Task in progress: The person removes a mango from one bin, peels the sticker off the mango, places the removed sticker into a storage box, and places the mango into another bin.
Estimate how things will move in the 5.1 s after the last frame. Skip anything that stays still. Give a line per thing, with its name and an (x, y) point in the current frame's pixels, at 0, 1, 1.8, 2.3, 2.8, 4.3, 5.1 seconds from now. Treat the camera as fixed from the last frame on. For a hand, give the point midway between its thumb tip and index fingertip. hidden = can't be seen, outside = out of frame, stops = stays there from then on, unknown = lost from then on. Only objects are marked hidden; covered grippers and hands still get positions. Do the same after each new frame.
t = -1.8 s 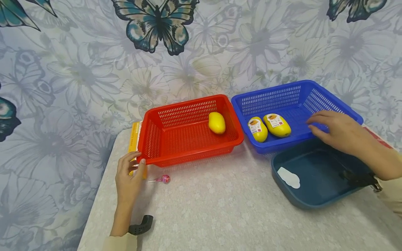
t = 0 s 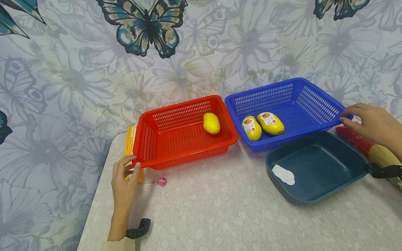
left hand: (133, 160) (134, 159) (205, 135) (234, 115) (254, 106) (269, 110) (267, 120)

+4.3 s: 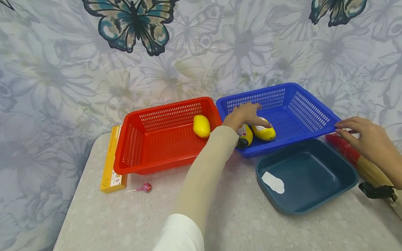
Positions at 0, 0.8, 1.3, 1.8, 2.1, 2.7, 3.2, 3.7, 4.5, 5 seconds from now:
yellow mango: (264, 130) (265, 129) (267, 129) (274, 117) (273, 115) (257, 129) (252, 145) (241, 161) (224, 183) (213, 196)
white printed fruit sticker: (261, 125) (262, 124) (268, 122) (272, 111) (269, 110) (253, 123) (246, 138) (235, 155) (219, 178) (207, 191)
left hand: (261, 115) (259, 125) (264, 123) (269, 114) (267, 112) (253, 124) (246, 140) (235, 156) (220, 178) (209, 191)

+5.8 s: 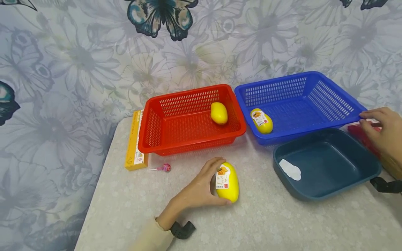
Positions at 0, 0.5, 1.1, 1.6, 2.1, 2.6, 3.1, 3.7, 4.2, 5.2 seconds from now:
white printed fruit sticker: (222, 178) (222, 177) (222, 176) (223, 177) (223, 177) (222, 178) (223, 177) (221, 164) (260, 149) hidden
right hand: (356, 118) (334, 125) (305, 140) (257, 152) (224, 163) (215, 169) (216, 168) (223, 155) (261, 143) (307, 136)

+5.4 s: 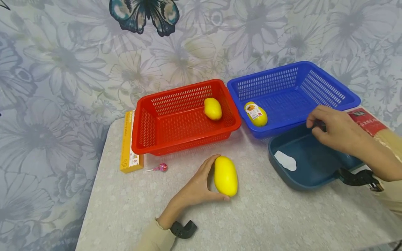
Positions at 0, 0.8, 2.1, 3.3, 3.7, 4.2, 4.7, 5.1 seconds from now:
yellow mango: (225, 176) (226, 176) (225, 176) (225, 177) (225, 177) (219, 170) (195, 136) (186, 120)
white printed fruit sticker: hidden (315, 135) (300, 144) stops
left hand: (219, 175) (219, 174) (218, 175) (218, 175) (218, 176) (212, 169) (188, 136) (180, 118)
right hand: (305, 127) (311, 130) (276, 125) (232, 128) (231, 132) (230, 133) unknown

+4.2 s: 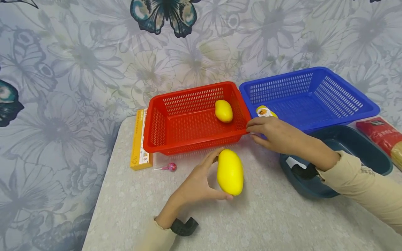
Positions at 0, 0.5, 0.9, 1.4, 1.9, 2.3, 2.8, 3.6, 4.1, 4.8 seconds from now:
yellow mango: (230, 172) (208, 137) (199, 120) (199, 101) (202, 95) (203, 101) (204, 106) (208, 113) stops
left hand: (223, 170) (201, 136) (193, 118) (195, 100) (199, 95) (198, 99) (200, 104) (203, 112) (203, 113) (207, 114)

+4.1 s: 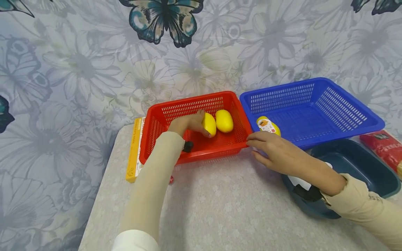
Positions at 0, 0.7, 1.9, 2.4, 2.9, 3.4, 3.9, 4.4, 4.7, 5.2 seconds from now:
left hand: (203, 122) (206, 123) (187, 125) (167, 141) (150, 153) (139, 160) (141, 161) stops
right hand: (244, 150) (244, 150) (244, 150) (244, 150) (244, 150) (244, 150) (247, 151) (268, 147) (282, 139) (304, 132)

